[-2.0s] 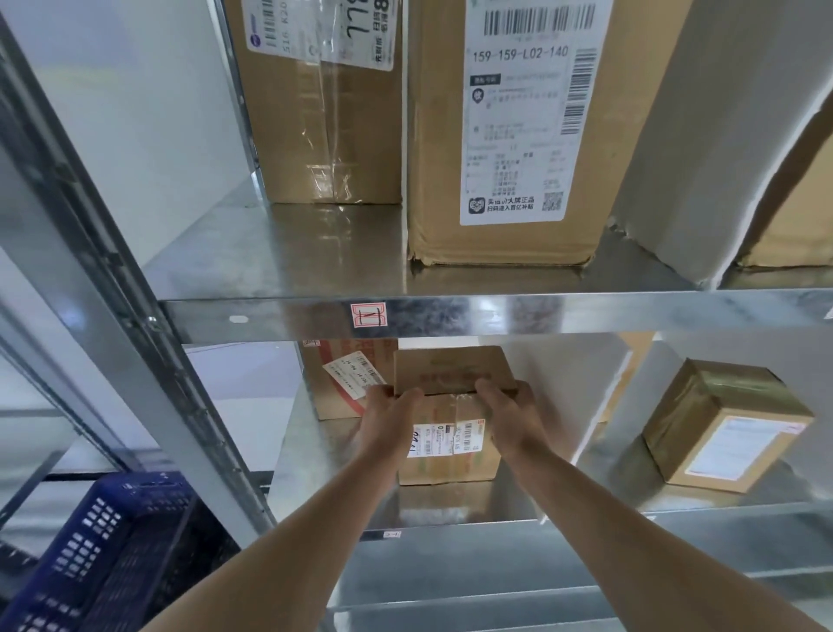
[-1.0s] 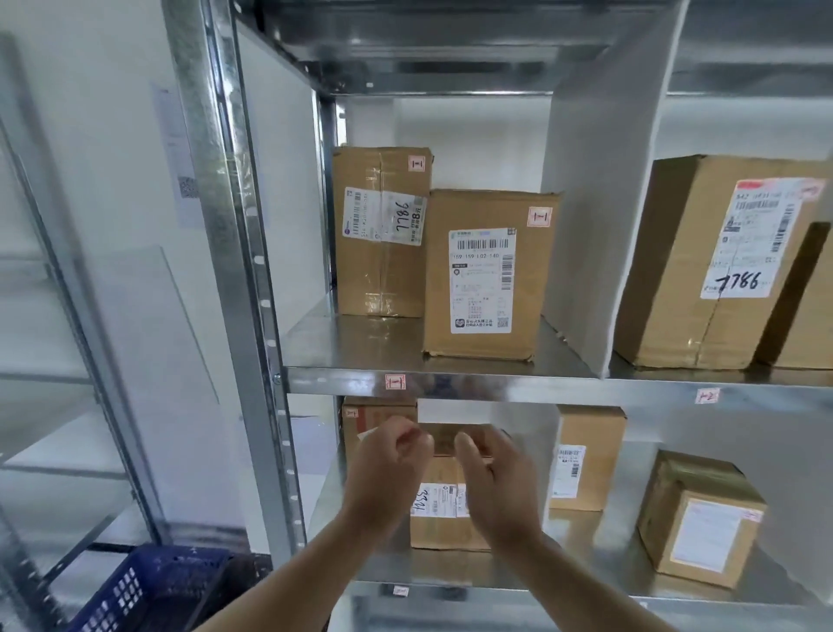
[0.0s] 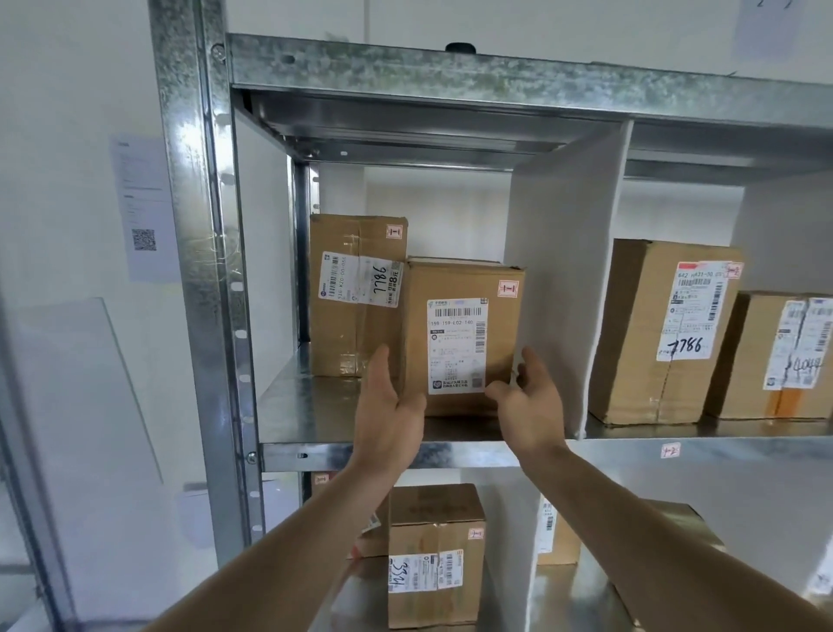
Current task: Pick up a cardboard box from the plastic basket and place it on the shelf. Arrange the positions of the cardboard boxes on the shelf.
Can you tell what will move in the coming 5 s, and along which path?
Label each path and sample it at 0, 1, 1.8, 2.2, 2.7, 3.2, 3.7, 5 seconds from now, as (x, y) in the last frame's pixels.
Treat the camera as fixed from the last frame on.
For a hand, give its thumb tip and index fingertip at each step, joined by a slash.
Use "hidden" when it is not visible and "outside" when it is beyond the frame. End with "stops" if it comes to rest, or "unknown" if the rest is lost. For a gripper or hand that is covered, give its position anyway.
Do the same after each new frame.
cardboard box with label 159-159-L02-140: (462, 337) (443, 341) (443, 341) (443, 341) (443, 341) (443, 341) (443, 341) hidden
tall cardboard box with red-topped label marked 7786: (664, 332) (664, 332) (681, 333) (643, 327) (633, 327) (610, 332) stops
cardboard box marked 4044: (778, 356) (778, 356) (778, 356) (778, 356) (778, 356) (764, 356) (748, 353) (753, 354)
left hand: (418, 385)/(392, 340) (665, 464)/(639, 417) (712, 419)/(674, 354) (677, 396)/(640, 347) (683, 406)/(665, 336) (781, 408)/(737, 347) (768, 405)/(723, 350) outside
right hand: (489, 381)/(505, 347) (790, 470)/outside (762, 420)/(757, 384) (699, 399)/(696, 366) (731, 404)/(722, 359) (821, 393)/outside (800, 396)/(816, 368) outside

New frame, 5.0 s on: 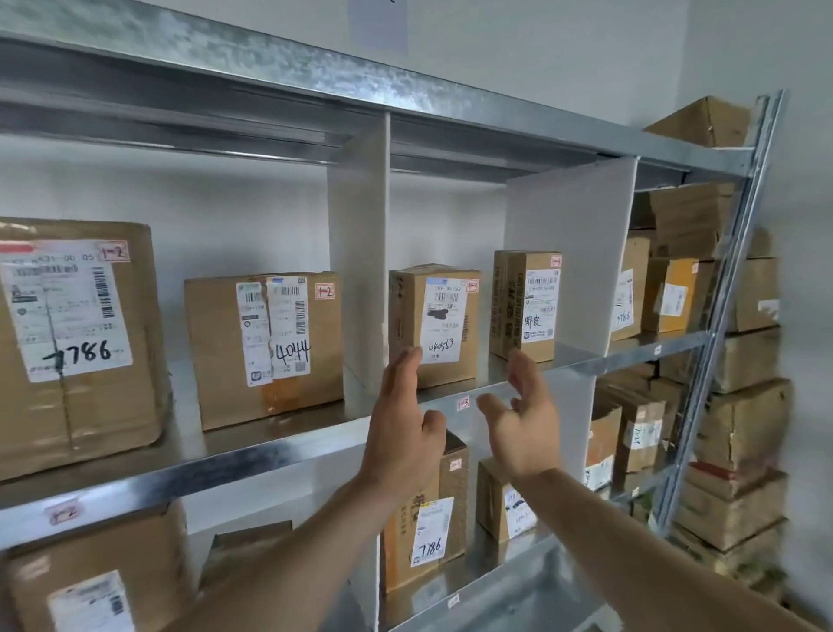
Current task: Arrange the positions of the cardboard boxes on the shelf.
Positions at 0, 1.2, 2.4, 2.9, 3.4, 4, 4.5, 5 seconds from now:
cardboard box with wide orange tape: (672, 295) (672, 295) (672, 295) (672, 295) (672, 295) (672, 295) (669, 291) (652, 289)
left hand: (430, 408)/(420, 344) (436, 373)/(420, 335) (746, 362)/(703, 316) (709, 331)/(676, 295) (639, 318)/(612, 283) (645, 309)/(631, 276) (682, 305)/(650, 284) (664, 311)/(654, 293)
right hand: (481, 398)/(508, 352) (474, 358)/(461, 344) (767, 348)/(772, 310) (727, 337)/(729, 306) (652, 311)/(645, 297) (656, 295)/(658, 268) (692, 290)/(698, 275) (675, 304)/(670, 296)

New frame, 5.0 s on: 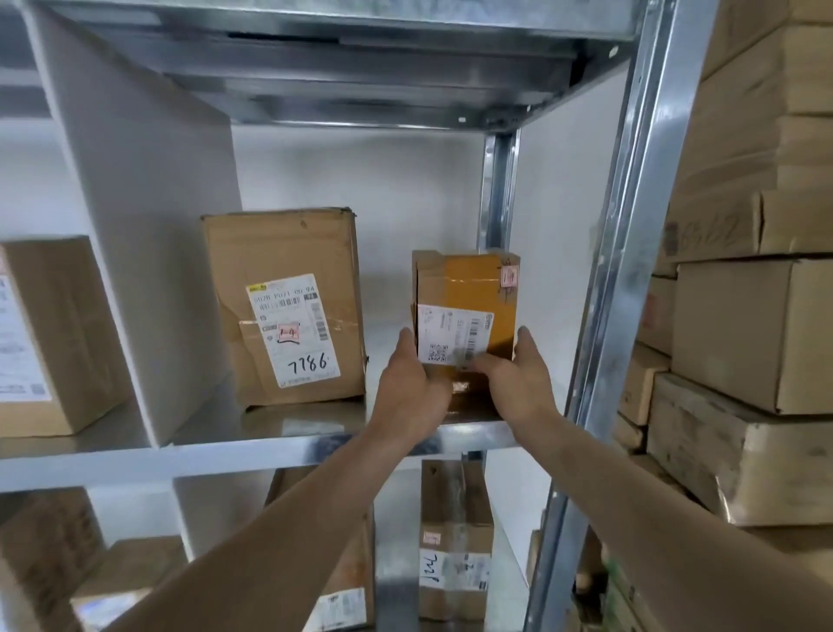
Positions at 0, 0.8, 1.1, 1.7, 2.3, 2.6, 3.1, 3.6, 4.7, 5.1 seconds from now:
narrow cardboard box with clear tape and wraparound label: (456, 541) (456, 541) (456, 541) (459, 533) (459, 528) (468, 521) stops
worn cardboard box with orange markings and low label: (332, 560) (332, 560) (332, 560) (332, 560) (332, 560) (332, 560) (327, 542) stops
left hand: (439, 371)/(432, 331) (418, 522)/(417, 490) (423, 513)/(405, 501) (438, 512)/(443, 516) (428, 491)/(427, 487) (325, 496)/(329, 470) (291, 519)/(295, 523) (303, 508)/(303, 482) outside/(108, 617) outside
right hand: (466, 360)/(487, 339) (478, 523)/(505, 501) (487, 511)/(499, 511) (485, 504)/(469, 508) (458, 474)/(464, 458) (366, 488)/(389, 468) (353, 506)/(344, 511) (344, 496)/(362, 480) outside/(240, 554) outside/(111, 581)

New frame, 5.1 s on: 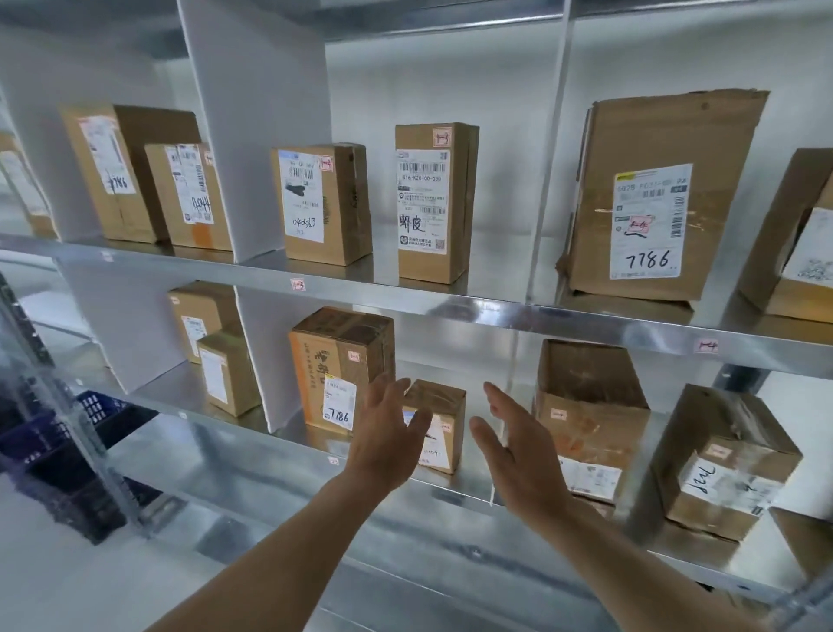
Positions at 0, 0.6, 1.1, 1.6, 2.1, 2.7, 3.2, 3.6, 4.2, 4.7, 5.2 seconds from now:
small cardboard box with blacked-out label: (435, 425) (435, 425) (440, 412) (437, 408) (438, 414) (438, 414) (438, 414) (438, 414) hidden hidden hidden
small cardboard box with olive-taped top: (229, 373) (229, 373) (229, 373) (229, 373) (229, 373) (229, 373) (229, 373) (229, 373) (240, 356) (239, 349) (235, 350)
left hand: (425, 403)/(411, 382) (407, 383)/(398, 374) (415, 395)/(421, 392) (417, 378)/(409, 364) (364, 370)/(367, 364) (256, 383)/(232, 320) (135, 351)/(137, 325) (163, 328)/(159, 314) (220, 338)/(233, 336) (225, 322)/(229, 317) (153, 335)/(175, 319)
right hand: (468, 417)/(481, 383) (449, 391)/(467, 392) (454, 406)/(446, 403) (439, 367)/(464, 363) (392, 360)/(410, 353) (257, 356)/(291, 355) (160, 347)/(195, 339) (202, 329)/(234, 335) (249, 329)/(251, 330) (244, 320)/(258, 319) (171, 318)/(200, 309)

